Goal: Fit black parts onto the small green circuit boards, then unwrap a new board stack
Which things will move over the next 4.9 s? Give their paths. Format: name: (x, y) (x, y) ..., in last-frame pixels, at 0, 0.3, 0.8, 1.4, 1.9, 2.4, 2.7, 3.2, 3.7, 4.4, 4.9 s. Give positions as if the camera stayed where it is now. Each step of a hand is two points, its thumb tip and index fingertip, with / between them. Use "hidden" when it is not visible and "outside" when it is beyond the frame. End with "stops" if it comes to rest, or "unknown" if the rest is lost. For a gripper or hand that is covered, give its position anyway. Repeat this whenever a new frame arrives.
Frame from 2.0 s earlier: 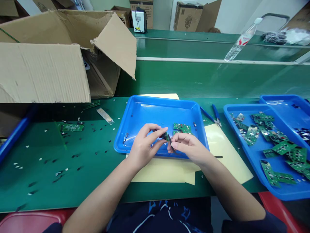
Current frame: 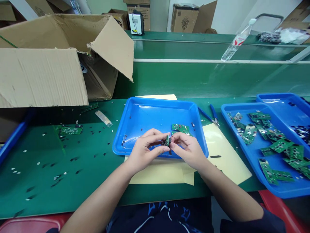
small green circuit board: (167, 141) (170, 141) (169, 144) (163, 138) (165, 139) (164, 139) (164, 141) (166, 149) (172, 148) (204, 141) (220, 138)
black foam strip: (170, 144) (173, 139) (174, 137) (172, 139) (170, 145) (171, 144) (170, 143) (170, 141) (178, 137) hidden hidden
left hand: (169, 150)/(173, 136) (170, 151)/(174, 139) (168, 149)/(177, 138) (161, 142)/(169, 132) (161, 142)/(169, 134) (161, 143)/(170, 134) (166, 146)/(170, 134) (171, 147)/(174, 143) (170, 144)/(175, 140) (164, 141)/(164, 134) (163, 139)/(162, 133)
right hand: (170, 144)/(171, 145) (176, 139)/(175, 140) (174, 139)/(176, 142) (176, 142)/(170, 139) (169, 145)/(172, 149) (171, 144)/(174, 150) (168, 144)/(174, 152) (169, 144)/(175, 148) (184, 139)/(181, 132) (261, 145)/(260, 141) (232, 144)/(237, 128)

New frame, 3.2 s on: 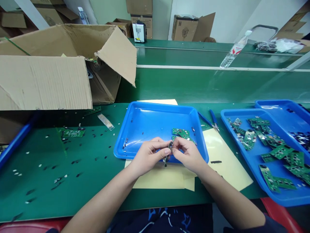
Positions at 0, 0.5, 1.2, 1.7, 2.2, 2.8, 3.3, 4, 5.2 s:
small green circuit board: (168, 153) (173, 152) (205, 146) (221, 143) hidden hidden hidden hidden hidden
black foam strip: (171, 146) (179, 141) hidden hidden hidden hidden hidden hidden hidden
black foam strip: hidden hidden hidden hidden hidden (144, 164) (144, 164) (167, 176) (251, 141)
yellow backing sheet: (159, 177) (159, 177) (159, 177) (159, 177) (159, 177) (163, 180) (168, 183) (161, 196) (137, 187)
left hand: (172, 151)/(176, 148) (172, 148)/(176, 145) (165, 145)/(166, 138) (164, 143)/(164, 137) (136, 163)/(134, 158) (140, 175)/(129, 160) (142, 178)/(141, 175) (144, 189)/(145, 198) (112, 174)/(118, 169)
right hand: (170, 149)/(176, 153) (185, 143)/(183, 137) (261, 151)/(260, 146) (233, 149)/(237, 134) (245, 146)/(254, 135) (216, 176)/(219, 180) (223, 172)/(223, 171) (146, 179)/(146, 184) (272, 146)/(261, 131)

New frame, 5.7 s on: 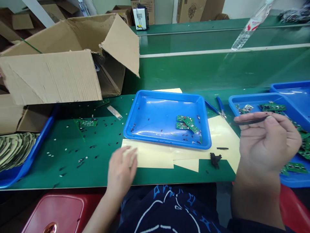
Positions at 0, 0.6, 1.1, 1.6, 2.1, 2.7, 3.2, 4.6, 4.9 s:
small green circuit board: (191, 125) (191, 125) (189, 119) (177, 124) (177, 132) (176, 133) (174, 130) (169, 118) (159, 109)
black foam strip: (252, 120) (221, 100) (210, 101) (209, 112) (208, 124) (210, 123) (197, 122) (177, 119) (169, 114)
yellow backing sheet: (148, 155) (150, 148) stops
left hand: (136, 156)/(136, 148) (185, 130)/(177, 125) (191, 125)/(189, 114) (183, 127)/(183, 119) (181, 124)/(185, 120) (180, 122)/(182, 125) (179, 117)/(178, 123) (176, 121)/(175, 113) (165, 112)/(162, 103)
right hand: (265, 122)/(264, 117) (233, 95)/(226, 97) (198, 110)/(199, 111) (184, 122)/(181, 106) (184, 124)/(175, 110) (183, 123)/(180, 107) (185, 123)/(181, 123) (182, 128)/(178, 127) (197, 121)/(192, 114)

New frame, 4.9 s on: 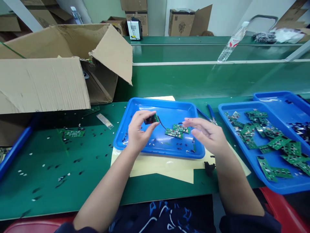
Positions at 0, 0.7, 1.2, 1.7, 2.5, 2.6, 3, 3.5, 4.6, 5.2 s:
small green circuit board: (152, 119) (167, 131) (174, 136) (171, 130) (174, 132) (174, 132) (173, 141) (165, 128) (175, 131) (174, 134)
black foam strip: (162, 124) (184, 135) (184, 145) (174, 130) (186, 133) (187, 133) (183, 130) (190, 126) (182, 142) (183, 146)
left hand: (158, 123)/(155, 114) (171, 136)/(170, 128) (175, 144)/(174, 132) (173, 136)/(172, 126) (174, 139)/(178, 128) (174, 139)/(179, 129) (175, 138)/(180, 132) (169, 133)/(171, 124) (168, 136)/(175, 130) (174, 140)/(177, 131)
right hand: (191, 132)/(185, 124) (175, 137)/(175, 144) (175, 137)/(180, 146) (175, 133)/(172, 121) (179, 131)/(177, 134) (180, 130)/(178, 132) (182, 129)/(180, 130) (180, 133)/(173, 129) (175, 133)/(178, 140) (176, 138)/(181, 144)

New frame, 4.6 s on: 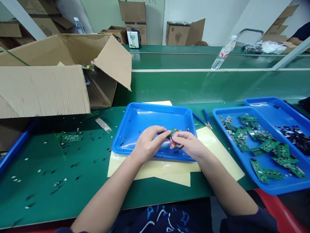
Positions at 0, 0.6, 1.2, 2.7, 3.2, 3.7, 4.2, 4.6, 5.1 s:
small green circuit board: (172, 135) (171, 137) (164, 127) hidden hidden hidden hidden hidden hidden
small green circuit board: (170, 137) (170, 137) (170, 137) (162, 131) (145, 127) (157, 135) (154, 135) (158, 134) (162, 140)
black foam strip: (179, 145) (180, 149) (182, 107) (168, 117) (167, 121) (171, 146) (187, 133) (170, 146) (181, 137)
left hand: (165, 140)/(172, 134) (171, 143)/(174, 135) (165, 131)/(164, 123) (161, 134)/(164, 127) (152, 124)/(154, 121) (169, 135)/(166, 140) (167, 137)/(162, 141) (170, 135)/(167, 137) (167, 132)/(172, 129)
right hand: (172, 137)/(175, 143) (172, 141)/(177, 147) (179, 135)/(186, 113) (172, 132)/(177, 113) (174, 131)/(175, 119) (173, 134)/(167, 133) (186, 123)/(184, 114) (172, 136)/(172, 137) (179, 132)/(179, 132)

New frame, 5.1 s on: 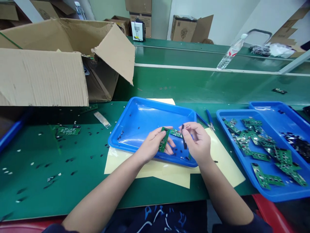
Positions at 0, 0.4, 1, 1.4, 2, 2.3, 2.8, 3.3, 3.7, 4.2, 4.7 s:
small green circuit board: (164, 139) (165, 144) (166, 145) (166, 145) (165, 146) (165, 145) (167, 142) (171, 129) (169, 133) (158, 125) (171, 136)
black foam strip: (184, 137) (174, 139) (172, 139) (171, 138) (170, 138) (176, 135) (179, 133) (176, 128) (178, 133) (168, 132) (176, 144)
left hand: (169, 131)/(174, 128) (171, 136)/(178, 135) (169, 139)/(176, 143) (168, 139)/(175, 144) (171, 137)/(174, 145) (170, 134)/(178, 134) (171, 132)/(173, 147) (168, 135)/(174, 125) (170, 139)/(174, 128) (162, 129)/(163, 121) (168, 138)/(174, 131)
right hand: (182, 131)/(182, 131) (172, 139)/(174, 142) (172, 140)/(174, 143) (172, 140)/(175, 144) (172, 140)/(174, 144) (172, 138)/(174, 133) (178, 133)/(176, 135) (176, 138)/(188, 115) (179, 135)/(177, 133) (180, 143)/(177, 145) (176, 139)/(171, 133)

